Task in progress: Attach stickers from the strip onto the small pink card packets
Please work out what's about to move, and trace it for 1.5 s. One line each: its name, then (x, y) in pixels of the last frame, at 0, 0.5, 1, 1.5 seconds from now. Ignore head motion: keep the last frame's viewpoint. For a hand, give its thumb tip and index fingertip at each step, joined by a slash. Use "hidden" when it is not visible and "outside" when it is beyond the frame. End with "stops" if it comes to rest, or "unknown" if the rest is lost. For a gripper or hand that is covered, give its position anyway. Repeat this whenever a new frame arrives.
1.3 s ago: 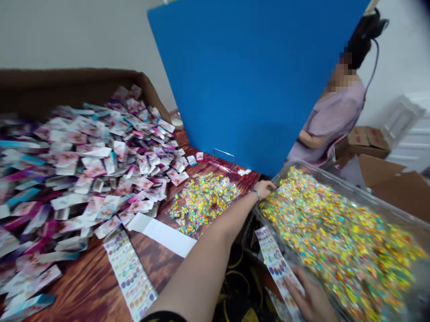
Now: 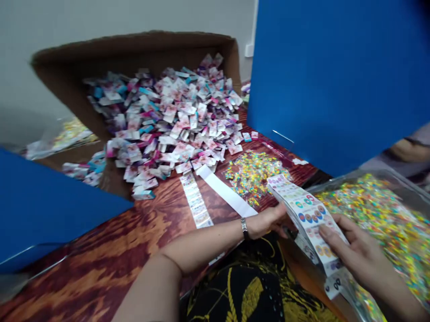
first bunch of sticker strips: (313, 228) (211, 224) (207, 228) (203, 216)
left hand: (285, 203)/(308, 222) (189, 186)/(193, 186) (201, 189)/(196, 186) (197, 183)/(191, 179)
right hand: (319, 229)/(316, 222) (208, 219)/(210, 216) (201, 230)/(201, 218) (204, 232)/(204, 220)

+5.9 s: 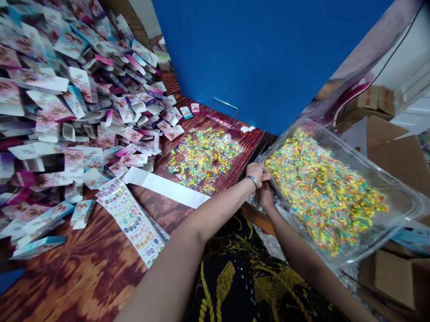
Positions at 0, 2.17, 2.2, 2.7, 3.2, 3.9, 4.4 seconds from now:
right hand: (257, 190)/(258, 183) (254, 194)/(252, 189) (254, 194)/(252, 189) (255, 190)/(257, 184) (253, 189)/(255, 184) (256, 185)/(258, 185) (261, 195)/(256, 191)

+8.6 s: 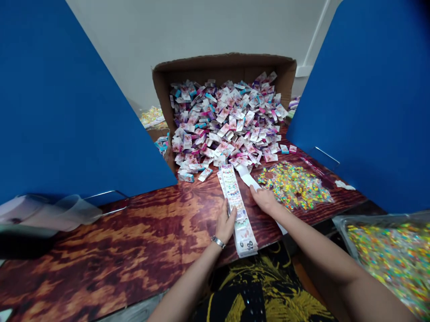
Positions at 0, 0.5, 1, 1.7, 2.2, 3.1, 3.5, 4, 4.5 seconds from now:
white-backed sticker strip: (253, 186) (252, 194) (259, 183) (241, 191) (243, 180) (239, 182) (237, 182) (235, 182) (243, 181)
small wrapped yellow trinket: hidden hidden hidden hidden hidden (250, 208) (252, 190) (239, 188) (246, 190)
left hand: (235, 207)/(228, 196) (249, 189)/(243, 177) (255, 178)/(251, 167) (237, 179)/(244, 183) (250, 194)/(249, 190) (238, 188)/(238, 191) (237, 187)/(237, 190) (238, 190)/(239, 190) (230, 158)/(231, 148)
right hand: (255, 192)/(250, 183) (257, 188)/(253, 172) (274, 165)/(270, 162) (258, 213)/(246, 213) (254, 175)/(248, 172) (253, 202)/(251, 201) (253, 194)/(254, 193) (241, 191)/(240, 186) (249, 190)/(249, 190)

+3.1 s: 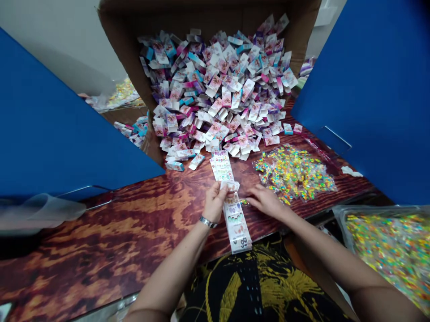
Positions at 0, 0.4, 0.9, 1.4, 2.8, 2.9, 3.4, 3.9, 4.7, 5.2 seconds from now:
white-backed sticker strip: (230, 187) (229, 186) (230, 185) (239, 182) (219, 183) (215, 185) (219, 195) hidden hidden hidden
small wrapped yellow trinket: (245, 202) (247, 186) (233, 184) (240, 184) (220, 183) (215, 185) (221, 194) (223, 197) hidden hidden
small pink and blue card packet: hidden hidden hidden hidden (187, 190) (192, 196) (207, 207) (216, 202) stops
left hand: (231, 186)/(231, 188) (229, 184)/(230, 186) (231, 187)/(232, 186) (223, 144)/(224, 132) (187, 181)/(196, 184) (188, 184)/(201, 191) (206, 185)/(215, 194) (218, 205)/(220, 189) (226, 207)/(224, 191) (224, 209)/(223, 194)
right hand: (248, 197)/(247, 194) (248, 190)/(249, 188) (235, 187)/(234, 180) (244, 185)/(244, 184) (224, 187)/(223, 184) (220, 187)/(220, 185) (222, 197)/(223, 194) (226, 198)/(223, 197) (230, 200)/(225, 198) (227, 197)/(224, 194)

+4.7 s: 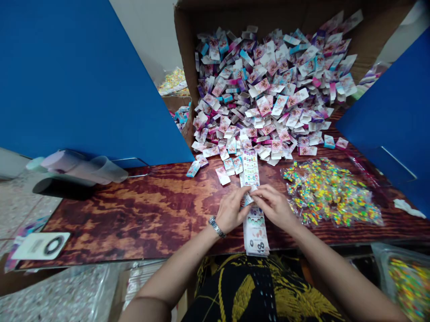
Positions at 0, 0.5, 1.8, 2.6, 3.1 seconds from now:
small pink and blue card packet: (249, 197) (249, 199) (201, 201) (196, 202) (196, 202)
single colourful sticker strip: hidden hidden hidden (255, 204) (250, 197)
left hand: (251, 205)/(252, 189) (248, 207)/(250, 192) (210, 202)/(203, 184) (252, 194)/(255, 194) (250, 199)/(251, 189)
right hand: (257, 200)/(252, 196) (254, 196)/(251, 193) (262, 195)/(259, 177) (268, 201)/(257, 196) (259, 214)/(248, 205)

